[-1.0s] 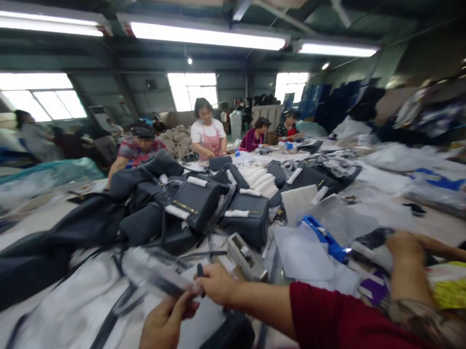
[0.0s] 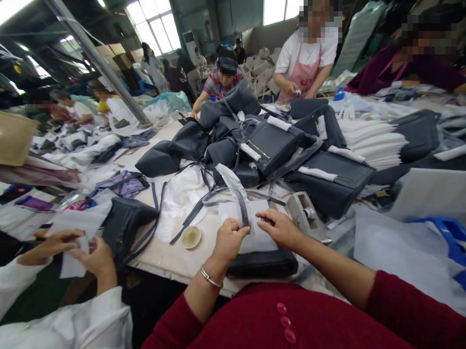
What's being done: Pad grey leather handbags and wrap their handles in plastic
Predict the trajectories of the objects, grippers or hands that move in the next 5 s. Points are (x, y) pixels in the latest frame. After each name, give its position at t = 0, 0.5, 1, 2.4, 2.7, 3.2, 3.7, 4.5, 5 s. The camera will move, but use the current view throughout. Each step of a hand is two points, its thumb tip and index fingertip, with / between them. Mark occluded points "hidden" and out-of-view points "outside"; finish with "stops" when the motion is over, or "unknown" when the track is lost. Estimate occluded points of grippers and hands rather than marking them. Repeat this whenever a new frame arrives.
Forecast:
clear plastic handle sleeve: (236, 192) (237, 196) (250, 196) (249, 199) (248, 207) (244, 207) (244, 213) (247, 209) (246, 206)
left hand: (249, 229)/(246, 234) (250, 233)/(248, 239) (254, 240)/(252, 251) (253, 228)/(253, 231) (255, 241)/(257, 248) (250, 226)/(245, 234) (255, 235)/(251, 240) (248, 217)/(247, 226) (251, 217)/(247, 225)
right hand: (258, 223)/(255, 219) (247, 233)/(253, 238) (256, 229)/(263, 236) (254, 238)/(255, 240) (258, 226)/(267, 232) (254, 236)/(262, 240) (247, 227)/(258, 233) (247, 222)/(258, 226) (249, 205)/(255, 210)

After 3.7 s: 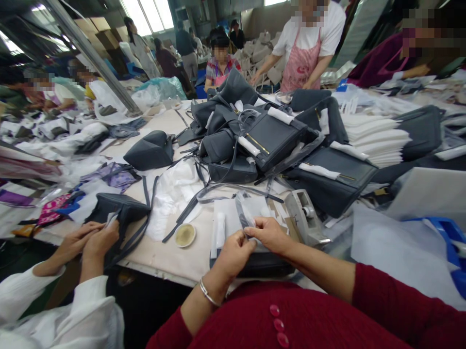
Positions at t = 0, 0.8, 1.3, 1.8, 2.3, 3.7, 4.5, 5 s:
clear plastic handle sleeve: (242, 214) (246, 209) (244, 206) (246, 199) (249, 201) (247, 201) (245, 205) (244, 204)
left hand: (255, 238)/(250, 243) (247, 219)/(245, 228) (249, 218)/(245, 227) (250, 204)/(252, 211) (254, 207)/(256, 211) (251, 209)/(248, 215) (248, 209)/(245, 215) (244, 209)/(245, 213)
right hand: (246, 230)/(257, 236) (246, 224)/(257, 228) (248, 205)/(254, 210) (250, 214)/(250, 217) (250, 201)/(254, 203) (287, 208)/(287, 216) (272, 217)/(273, 222) (259, 208)/(262, 215)

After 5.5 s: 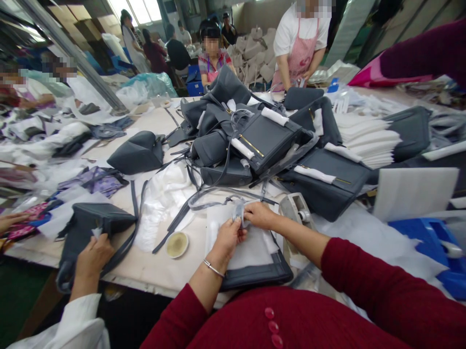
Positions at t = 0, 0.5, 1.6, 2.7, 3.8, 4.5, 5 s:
grey leather handbag with white foam padding: (248, 250) (247, 251) (246, 255) hidden (236, 251) (241, 250) (241, 250)
clear plastic handle sleeve: (240, 213) (239, 214) (239, 213) hidden (245, 224) (248, 228) (248, 228)
right hand: (246, 216)/(248, 222) (248, 220)/(247, 222) (240, 211)/(243, 205) (264, 222)/(267, 223) (255, 231)/(259, 234) (267, 239)/(268, 243) (265, 235)/(267, 239)

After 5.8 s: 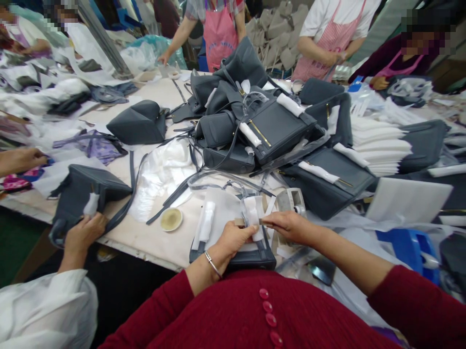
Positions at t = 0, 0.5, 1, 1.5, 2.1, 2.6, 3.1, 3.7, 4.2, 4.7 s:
left hand: (262, 227)/(258, 225) (258, 237)/(255, 236) (259, 236)/(258, 239) (258, 235)/(255, 243) (256, 232)/(258, 240) (254, 229)/(258, 240) (262, 236)/(257, 242) stops
right hand: (272, 229)/(262, 225) (251, 236)/(256, 237) (243, 230)/(249, 232) (267, 216)/(263, 213) (262, 236)/(260, 229) (258, 231)/(258, 231) (261, 234)/(261, 236) (259, 230)/(248, 228) (263, 227)/(252, 221) (267, 228)/(270, 234)

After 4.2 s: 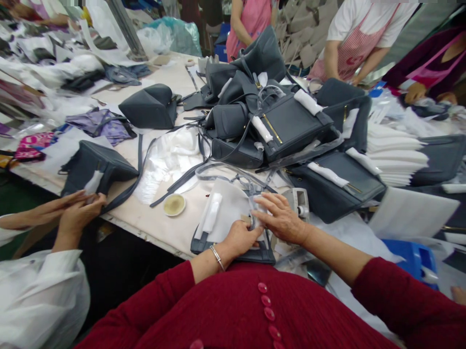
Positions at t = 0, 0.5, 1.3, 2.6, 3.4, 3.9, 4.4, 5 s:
clear plastic handle sleeve: (251, 204) (252, 207) (251, 207) (251, 207) (251, 218) (253, 215) (253, 219) (255, 220)
right hand: (266, 220)/(256, 214) (269, 223)/(271, 229) (266, 219)/(266, 222) (277, 224)/(267, 225) (257, 226)/(260, 229) (257, 223)/(246, 213) unknown

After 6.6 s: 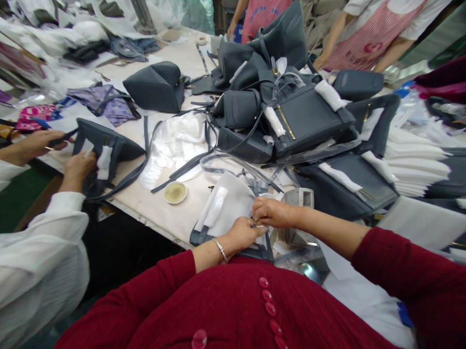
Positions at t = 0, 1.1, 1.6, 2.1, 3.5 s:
right hand: (256, 223)/(258, 227) (270, 232)/(256, 229) (290, 235)/(284, 220) (316, 235)/(312, 238) (265, 226)/(269, 236)

